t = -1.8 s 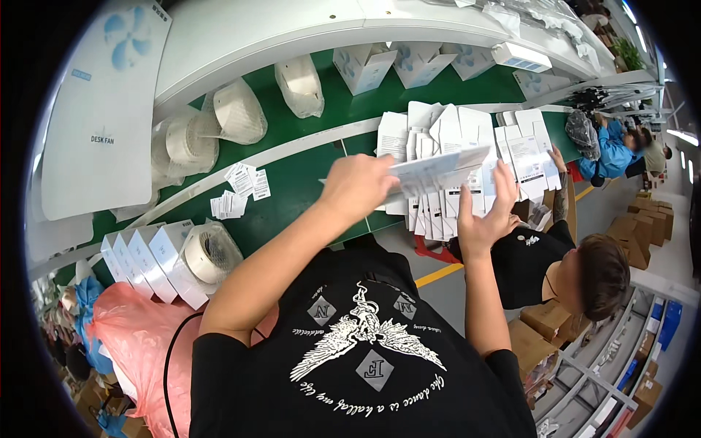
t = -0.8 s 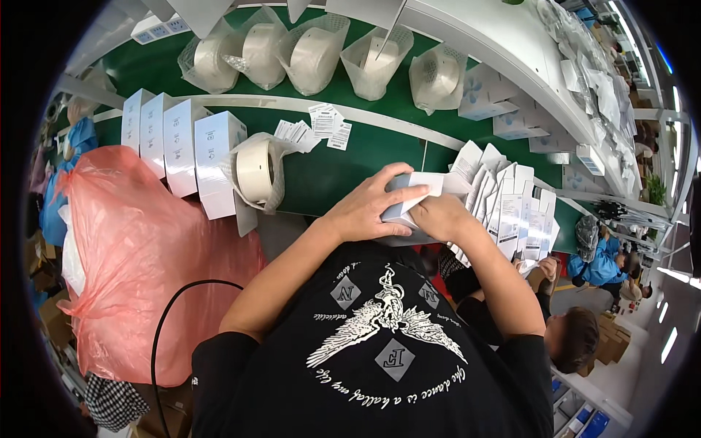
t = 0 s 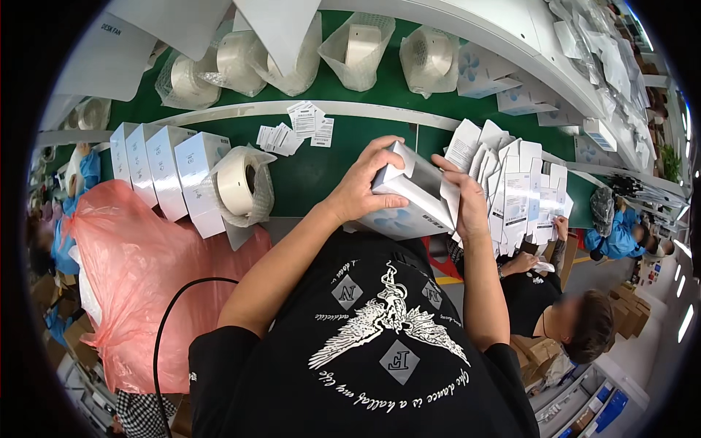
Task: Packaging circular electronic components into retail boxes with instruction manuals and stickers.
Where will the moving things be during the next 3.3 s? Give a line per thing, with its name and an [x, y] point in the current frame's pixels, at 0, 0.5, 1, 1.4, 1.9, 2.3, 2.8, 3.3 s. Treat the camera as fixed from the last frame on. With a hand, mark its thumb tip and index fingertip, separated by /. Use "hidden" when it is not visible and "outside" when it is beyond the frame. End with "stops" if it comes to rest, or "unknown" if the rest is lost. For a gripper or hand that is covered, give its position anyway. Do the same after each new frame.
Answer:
white and blue desk fan box: [410, 197] [403, 154] [366, 175] [397, 197] [380, 179] stops
bubble-wrapped round white fan: [358, 49] [358, 49] [358, 49] [358, 49] [358, 49] [385, 57] [433, 67] [502, 192]
small white printed label: [322, 132] [322, 132] [322, 132] [322, 132] [323, 130] [323, 174] [308, 184] hidden
left hand: [404, 204]/[401, 166] [395, 164]/[380, 131] [319, 149]/[314, 142] [346, 166]/[361, 175] [337, 172]/[327, 147] [327, 224]/[325, 190] [301, 203]/[303, 200] [421, 164]/[427, 157]
right hand: [448, 177]/[446, 165] [423, 138]/[431, 132] [367, 269]/[362, 254] [383, 252]/[387, 239] [464, 171]/[468, 159] [384, 46]/[418, 29] [436, 73]/[458, 56] [515, 214]/[534, 203]

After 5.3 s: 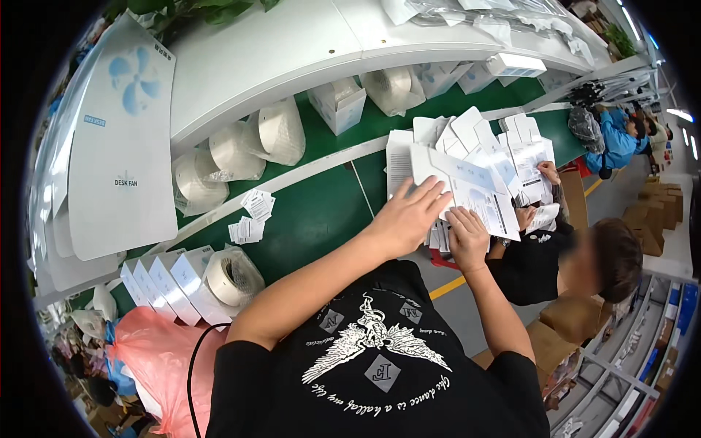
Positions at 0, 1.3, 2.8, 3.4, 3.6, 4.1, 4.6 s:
white and blue desk fan box: [466, 186] [296, 243] [337, 215] [351, 222] stops
bubble-wrapped round white fan: [394, 90] [394, 90] [394, 90] [429, 99] [437, 88] [477, 167] [476, 226]
small stack of white printed labels: hidden hidden [255, 205] [255, 205] [269, 213] [288, 224] [287, 228]
left hand: [422, 216]/[426, 198] [296, 230]/[266, 216] [295, 185]/[296, 185] [278, 226]/[259, 221] [286, 232]/[268, 222] [287, 237]/[277, 230] [258, 224]/[252, 217]
right hand: [450, 230]/[449, 214] [333, 211]/[335, 207] [395, 124]/[400, 122] [422, 77]/[429, 63] [437, 80]/[450, 63] [478, 185]/[511, 162] [476, 244]/[511, 227]

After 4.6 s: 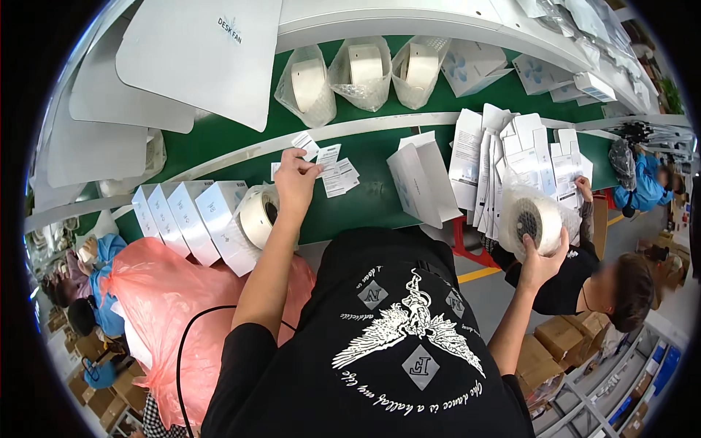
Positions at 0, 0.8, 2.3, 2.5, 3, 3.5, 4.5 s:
white and blue desk fan box: [208, 55] [208, 55] [208, 55] [208, 55] [208, 55] [325, 204] hidden
bubble-wrapped round white fan: [532, 219] [555, 208] hidden hidden hidden hidden hidden
bubble-wrapped round white fan: [418, 71] [418, 71] [418, 71] [444, 75] [456, 82] [477, 77] [402, 224]
small white printed label: [305, 146] [419, 164] hidden hidden hidden hidden hidden
small white printed label: hidden hidden [335, 252] [331, 248] [336, 263] [362, 327] hidden
left hand: [315, 168]/[310, 158] [438, 156]/[435, 144] [329, 258]/[329, 262] [325, 252]/[325, 252] [276, 108]/[260, 101] [321, 338]/[315, 325] [368, 214]/[358, 186]
right hand: [528, 236]/[562, 228] [527, 229]/[564, 222] [321, 88]/[319, 81] [441, 68]/[454, 52] [444, 69]/[470, 56] [476, 79]/[504, 67] [451, 234]/[443, 182]

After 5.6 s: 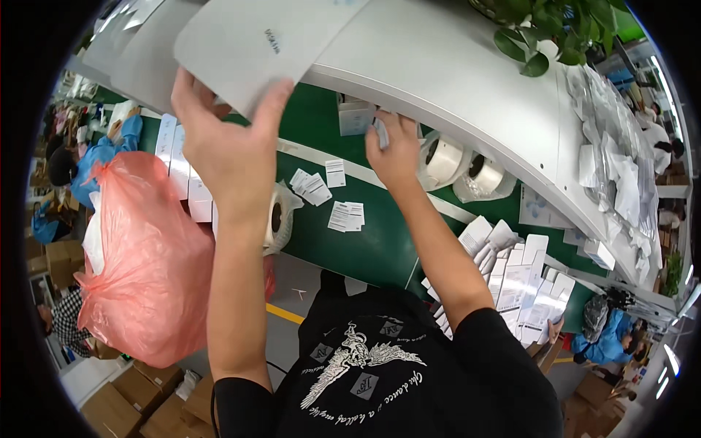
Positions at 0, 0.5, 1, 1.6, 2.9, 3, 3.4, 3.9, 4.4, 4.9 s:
white and blue desk fan box: [378, 129] [436, 149] stops
white and blue desk fan box: [263, 49] [350, 246] [399, 277] [399, 277] [374, 276] [383, 254] [344, 111] [386, 128] stops
white and blue desk fan box: [233, 200] [233, 200] [233, 200] [233, 200] [233, 200] [233, 200] [245, 205] [171, 218] [399, 253] [412, 264]
bubble-wrapped round white fan: [483, 175] [479, 187] [525, 204] [499, 295] [382, 269] [384, 247] hidden hidden hidden hidden
bubble-wrapped round white fan: [442, 160] [442, 160] [442, 160] [442, 160] [442, 160] [442, 160] [442, 160] [482, 191] [485, 194] [517, 247]
left hand: [264, 85]/[220, 71] [235, 344]/[244, 325] [378, 203]/[371, 200] [336, 164]/[335, 154] [364, 257]/[361, 253] [330, 250]/[327, 248] [253, 261]/[245, 258] [127, 288]/[129, 283] [416, 293]/[424, 283] [346, 218]/[347, 202]
right hand: [375, 128]/[379, 114] [484, 168]/[499, 161] [524, 211]/[555, 210] [493, 307]/[527, 311] [404, 278]/[386, 254] [401, 261]/[388, 233] [348, 106]/[353, 85] [483, 185]/[504, 176] [490, 182]/[515, 175] [530, 256]/[550, 252]

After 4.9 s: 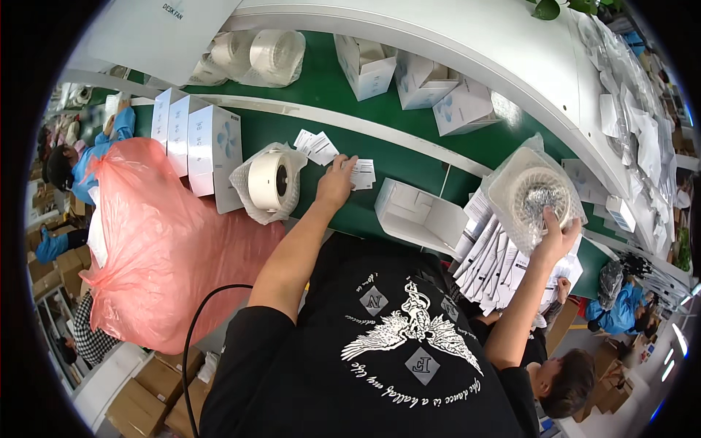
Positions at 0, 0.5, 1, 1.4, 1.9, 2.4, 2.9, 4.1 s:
white and blue desk fan box: [422, 217] [422, 217] [417, 206] [413, 198] [551, 151] hidden hidden hidden
white and blue desk fan box: [215, 153] [215, 153] [215, 153] [215, 153] [215, 153] [215, 153] [213, 155] [369, 241]
bubble-wrapped round white fan: [533, 199] [529, 245] [425, 230] [416, 189] hidden hidden hidden hidden
bubble-wrapped round white fan: [271, 182] [271, 182] [271, 182] [271, 182] [273, 173] [322, 192] [415, 229] [477, 249]
small stack of white printed labels: [361, 173] [393, 174] hidden hidden hidden hidden hidden hidden
left hand: [352, 176]/[352, 158] [376, 176]/[380, 168] [385, 191]/[378, 185] [363, 182]/[361, 177] [283, 190]/[235, 185] [316, 208]/[291, 177] [240, 202]/[233, 212] [354, 166]/[350, 162]
right hand: [548, 209]/[568, 206] [539, 262]/[561, 260] [459, 265]/[481, 228] [429, 217]/[426, 192] [561, 139]/[571, 133] [503, 176]/[521, 154] [422, 246]/[439, 198] [475, 260]/[513, 246]

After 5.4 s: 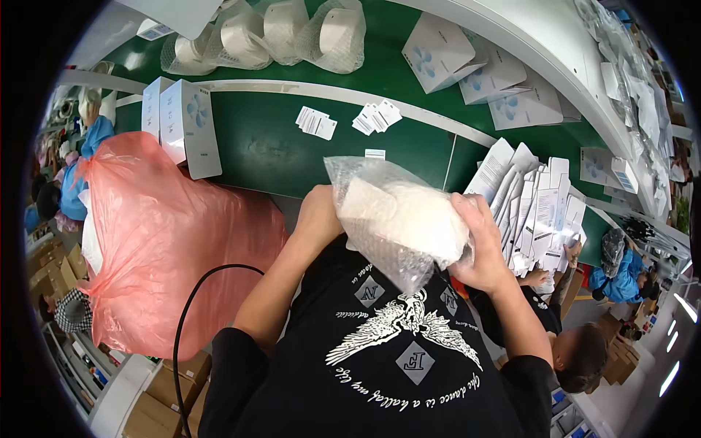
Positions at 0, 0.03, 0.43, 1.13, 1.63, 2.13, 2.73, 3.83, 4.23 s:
white and blue desk fan box: hidden hidden [397, 218] [405, 57] hidden hidden [443, 61] [443, 61] hidden
white and blue desk fan box: [189, 126] [189, 126] [189, 126] [187, 133] [249, 127] [425, 216] [418, 226] [411, 229] [437, 105]
bubble-wrapped round white fan: [400, 219] [404, 221] [389, 209] hidden hidden hidden hidden hidden hidden
bubble-wrapped round white fan: [336, 35] [336, 35] [336, 35] [336, 35] [358, 48] [386, 77] [529, 229] [407, 215] hidden
left hand: [355, 201]/[347, 202] [354, 197]/[346, 199] [364, 188]/[358, 196] [212, 164]/[212, 170] [222, 196]/[217, 189] [433, 240]/[424, 226] [375, 164]/[372, 152] [392, 200]/[376, 200] [233, 150]/[215, 174]
right hand: [449, 252]/[470, 192] [445, 257]/[447, 199] [412, 223]/[387, 187] [433, 51]/[443, 40] [351, 35]/[376, 19] [418, 105]/[436, 63] [532, 270]/[567, 264] [432, 236]/[419, 210] [438, 107]/[447, 71]

